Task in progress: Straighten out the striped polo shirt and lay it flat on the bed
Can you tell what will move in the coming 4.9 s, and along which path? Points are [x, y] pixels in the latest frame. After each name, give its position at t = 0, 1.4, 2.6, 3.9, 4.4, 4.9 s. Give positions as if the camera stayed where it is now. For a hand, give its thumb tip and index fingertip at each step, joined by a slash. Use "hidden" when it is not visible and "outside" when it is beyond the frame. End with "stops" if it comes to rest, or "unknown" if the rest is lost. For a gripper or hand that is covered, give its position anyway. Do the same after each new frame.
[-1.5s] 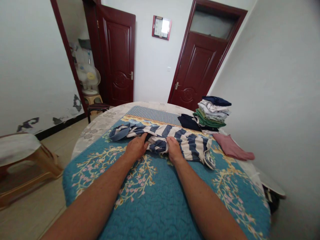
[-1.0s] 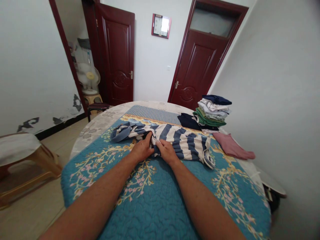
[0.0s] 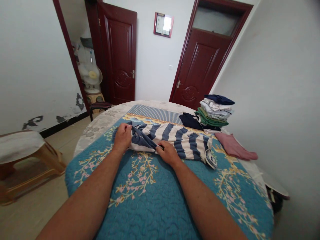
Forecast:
left hand: [130, 125]/[131, 128] [144, 135]/[143, 136] [144, 142]/[143, 136] [134, 132]/[135, 130] [131, 130]/[130, 127] unknown
right hand: [157, 147]/[156, 146] [147, 155]/[146, 153] [135, 176]/[136, 174] [200, 154]/[204, 162] [214, 152]/[212, 151] [225, 148]/[226, 142]

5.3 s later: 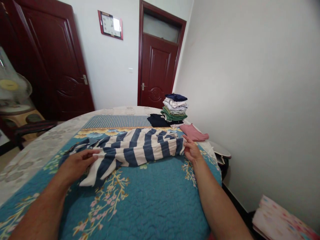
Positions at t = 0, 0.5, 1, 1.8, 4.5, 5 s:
blue and white striped polo shirt: [131, 149] [132, 144] [121, 145] [124, 101] [134, 142] [132, 142]
left hand: [101, 156]/[100, 153] [81, 141]/[81, 139] [88, 121]/[85, 122] [87, 76]/[84, 78] [99, 138]/[98, 139] [92, 136]/[88, 136]
right hand: [183, 145]/[183, 136] [181, 150]/[177, 150] [177, 126]/[179, 125] [171, 104]/[170, 106] [183, 150]/[183, 149] [183, 150]/[183, 150]

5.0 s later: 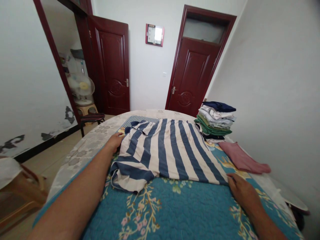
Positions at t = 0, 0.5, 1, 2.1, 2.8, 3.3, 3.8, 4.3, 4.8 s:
blue and white striped polo shirt: [164, 151] [165, 150] [165, 150] [169, 152] [169, 152] [171, 152] stops
left hand: [130, 136]/[126, 135] [128, 134]/[126, 132] [121, 133]/[116, 129] [114, 175]/[117, 165] [129, 192]/[132, 185] [122, 188]/[123, 188] [120, 177]/[116, 172] [113, 184]/[109, 170] [111, 169]/[109, 164]
right hand: [228, 178]/[226, 176] [228, 178]/[226, 177] [229, 178]/[227, 176] [230, 178]/[227, 174] [229, 178]/[227, 174] [231, 177]/[228, 174] [229, 178]/[228, 173] [234, 177]/[231, 173] [233, 170]/[230, 169]

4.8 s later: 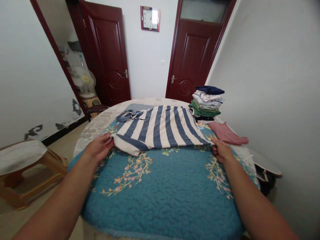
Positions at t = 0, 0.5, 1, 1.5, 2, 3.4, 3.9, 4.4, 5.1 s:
left hand: [113, 138]/[112, 135] [131, 145]/[133, 139] [138, 144]/[135, 144] [134, 149]/[140, 142] [139, 141]/[139, 128] [116, 130]/[120, 130] [117, 129]/[120, 128] [117, 129]/[121, 128] [121, 143]/[122, 148]
right hand: [211, 140]/[211, 141] [210, 147]/[208, 141] [209, 146]/[207, 144] [210, 147]/[207, 144] [209, 147]/[206, 144] [143, 142]/[143, 142] [141, 142]/[138, 138] [144, 140]/[144, 142] [151, 155]/[147, 156]

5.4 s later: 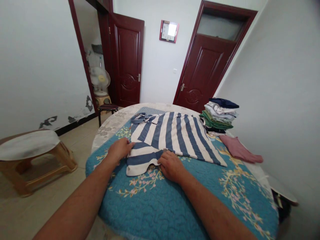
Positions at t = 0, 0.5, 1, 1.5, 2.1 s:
blue and white striped polo shirt: [173, 137] [172, 137] [171, 135] [173, 135] [168, 131]
left hand: [133, 143]/[129, 146] [134, 152]/[137, 146] [147, 161]/[153, 153] [153, 160]/[153, 159] [152, 150]/[148, 153]
right hand: [161, 165]/[159, 164] [156, 166]/[156, 166] [150, 164]/[149, 164] [154, 162]/[151, 161] [223, 165]/[218, 161]

